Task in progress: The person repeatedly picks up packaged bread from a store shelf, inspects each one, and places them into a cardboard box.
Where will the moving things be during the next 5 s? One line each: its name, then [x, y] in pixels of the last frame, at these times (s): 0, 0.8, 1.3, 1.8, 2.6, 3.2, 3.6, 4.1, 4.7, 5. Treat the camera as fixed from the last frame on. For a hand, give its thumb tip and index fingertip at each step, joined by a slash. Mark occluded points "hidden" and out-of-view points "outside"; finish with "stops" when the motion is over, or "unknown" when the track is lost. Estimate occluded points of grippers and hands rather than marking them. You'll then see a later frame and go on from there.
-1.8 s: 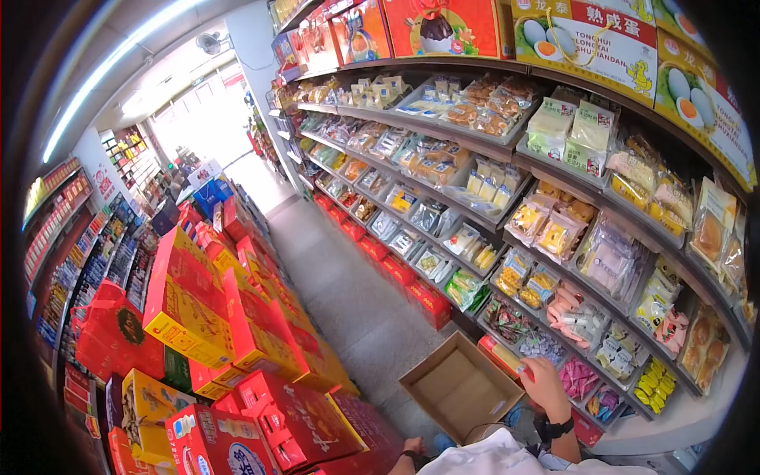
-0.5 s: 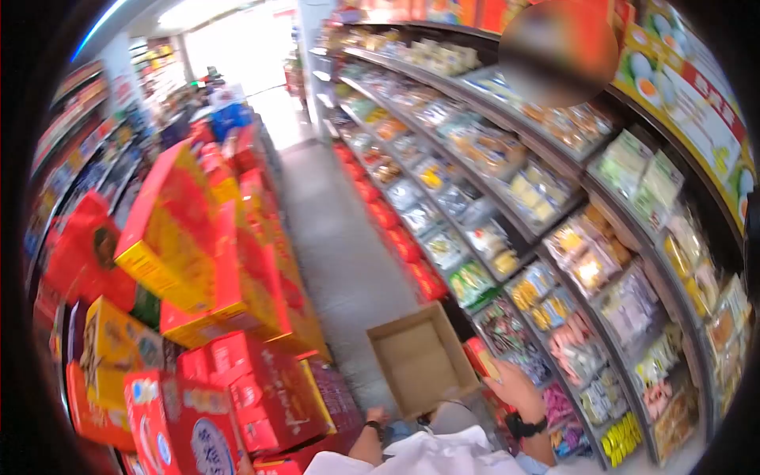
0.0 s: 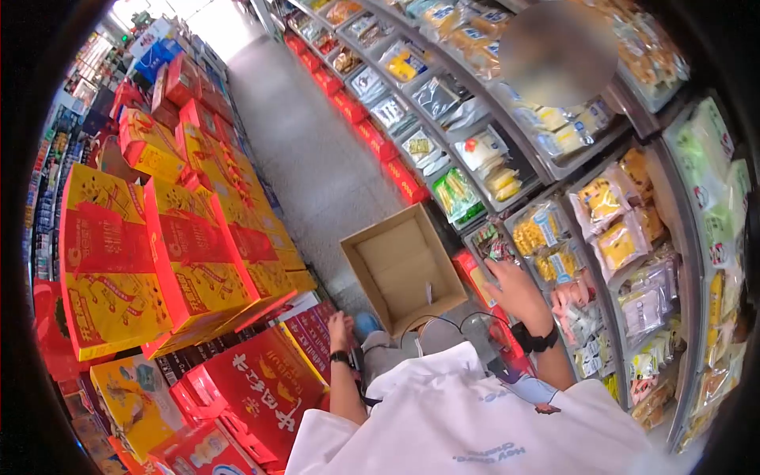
pale purple bread packet: [429, 292] [429, 292] [427, 289] [412, 282] [509, 328] [591, 353] [635, 385] [656, 377] hidden hidden
left hand: [341, 310]/[346, 313] [346, 280]/[350, 283] [408, 297]/[411, 300] [398, 295]/[401, 297] [492, 331]/[501, 316] [581, 358]/[586, 340] [647, 358]/[674, 339] [640, 332]/[668, 317] [639, 331]/[669, 313] [642, 344]/[673, 317]
right hand: [487, 285]/[488, 262] [433, 290]/[434, 283] [425, 293]/[425, 289] [420, 295]/[416, 287] [532, 346]/[556, 321] [589, 376]/[602, 359] [629, 398]/[633, 396] [648, 389]/[658, 387] [675, 328]/[680, 325] [673, 336]/[681, 337]

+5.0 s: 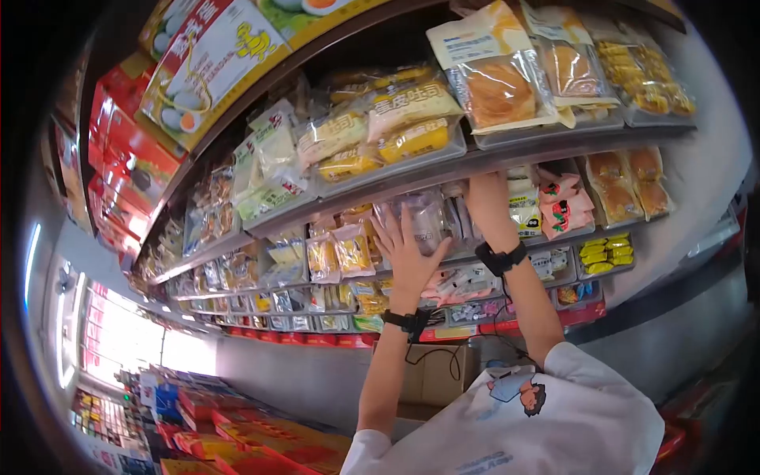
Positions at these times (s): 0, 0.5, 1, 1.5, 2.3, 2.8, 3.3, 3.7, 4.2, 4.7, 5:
pale purple bread packet: hidden hidden [442, 199] [471, 212] [483, 212] [478, 210] [467, 215] [467, 203] [462, 210] [457, 218] [457, 218]
left hand: [446, 240]/[402, 206] [427, 229]/[379, 209] [431, 233]/[398, 206] [431, 191]/[410, 175] [418, 194]/[409, 179] [433, 230]/[409, 206] [442, 233]/[413, 206] [432, 235]/[406, 211] [429, 235]/[406, 211] [391, 279]/[369, 263] [368, 391]/[366, 390]
right hand: [468, 177]/[471, 162] [436, 191]/[437, 180] [465, 198]/[470, 193] [494, 237]/[499, 238] [495, 245]/[512, 227] [496, 232]/[503, 216] [491, 238]/[500, 218] [458, 244]/[457, 216] [446, 240]/[444, 212] [441, 266]/[432, 252] [410, 323]/[401, 317]

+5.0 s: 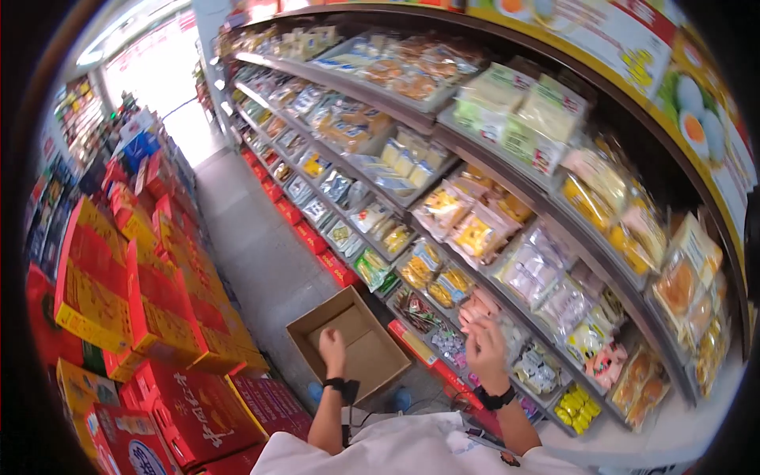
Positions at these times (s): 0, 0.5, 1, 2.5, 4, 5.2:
open cardboard box: [350, 347] [350, 347] [353, 355] [281, 291] stops
toast bread bag with blue label: hidden hidden hidden [348, 128] [325, 139] [330, 220]
left hand: [336, 332]/[333, 330] [311, 389]/[321, 396] [335, 394]/[333, 398] [276, 297]/[284, 297] [293, 126]/[294, 125] [296, 207]/[303, 164]
right hand: [470, 336]/[470, 326] [391, 376]/[395, 378] [403, 380]/[405, 382] [322, 274]/[322, 275] [318, 217]/[328, 212] [330, 179]/[335, 179]

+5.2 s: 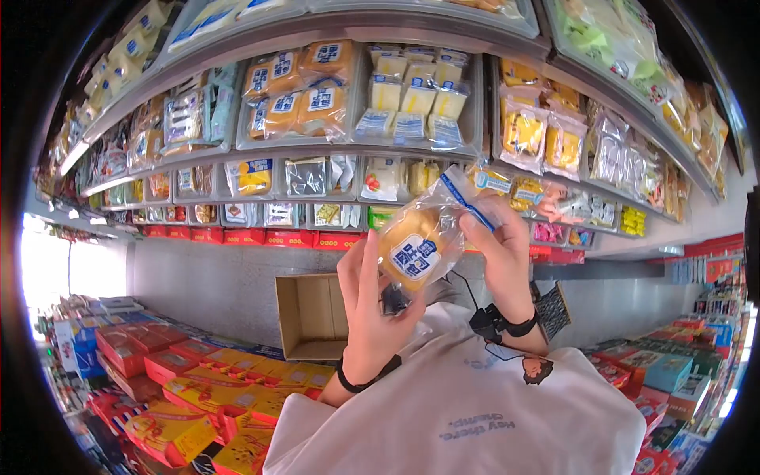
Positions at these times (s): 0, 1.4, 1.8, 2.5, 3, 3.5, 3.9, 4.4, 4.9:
toast bread bag with blue label: [418, 243] [486, 282] [406, 307] [363, 316] [365, 295] stops
left hand: [416, 290]/[375, 230] [523, 311]/[481, 275] [435, 317]/[399, 314] [367, 317]/[346, 321] [356, 297]/[361, 294] [352, 293]/[359, 288] [300, 261]/[303, 254] [273, 125]/[255, 115] [320, 115]/[302, 98]
right hand: [463, 222]/[463, 213] [553, 252]/[543, 252] [419, 303]/[419, 296] [358, 315]/[359, 313] [362, 292]/[365, 292] [359, 296]/[360, 295] [298, 260]/[291, 253] [320, 116]/[318, 81] [332, 111]/[339, 79]

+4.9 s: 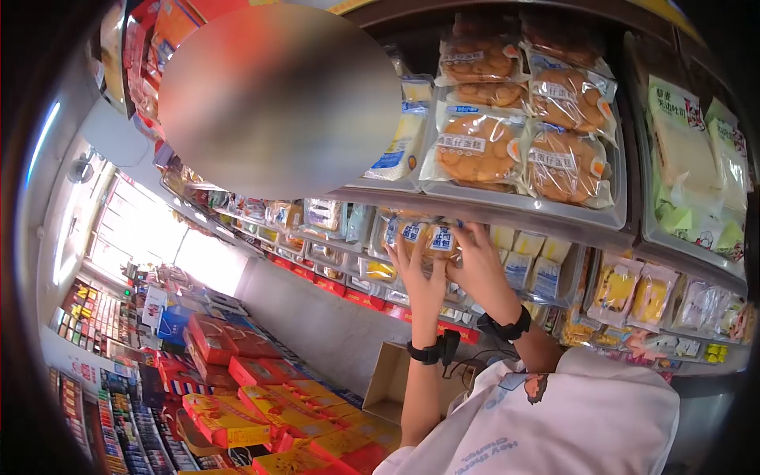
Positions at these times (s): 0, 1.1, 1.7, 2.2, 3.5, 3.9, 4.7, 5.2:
toast bread bag with blue label: [441, 240] [402, 306] [341, 412] [295, 455] [409, 411] [418, 424] [452, 386] [451, 400]
left hand: [437, 257]/[425, 238] [392, 331]/[375, 310] [322, 439]/[318, 403] [288, 471]/[287, 442] [398, 406]/[408, 396] [415, 427]/[426, 417] [443, 391]/[451, 385] [435, 389]/[443, 382]
right hand: [447, 260]/[456, 229] [432, 318]/[415, 285] [359, 429]/[334, 394] outside/[266, 453] [394, 415]/[396, 410] [414, 429]/[412, 426] [449, 391]/[450, 388] [436, 389]/[438, 389]

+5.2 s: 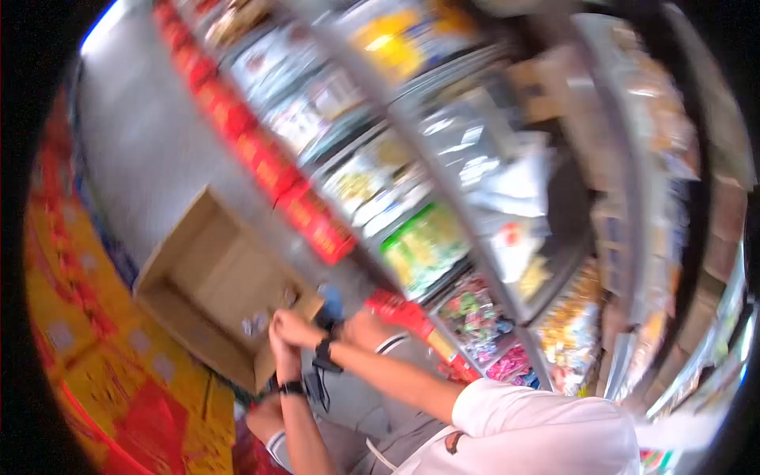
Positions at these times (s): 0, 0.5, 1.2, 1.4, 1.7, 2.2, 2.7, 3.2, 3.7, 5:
toast bread bag with blue label: [654, 110] [654, 110] [692, 126] hidden hidden hidden hidden hidden hidden hidden
left hand: [272, 319]/[286, 310] [661, 196]/[629, 156] [715, 138]/[686, 87] unknown
right hand: [274, 321]/[275, 320] [670, 215]/[663, 183] [743, 202]/[718, 162] unknown

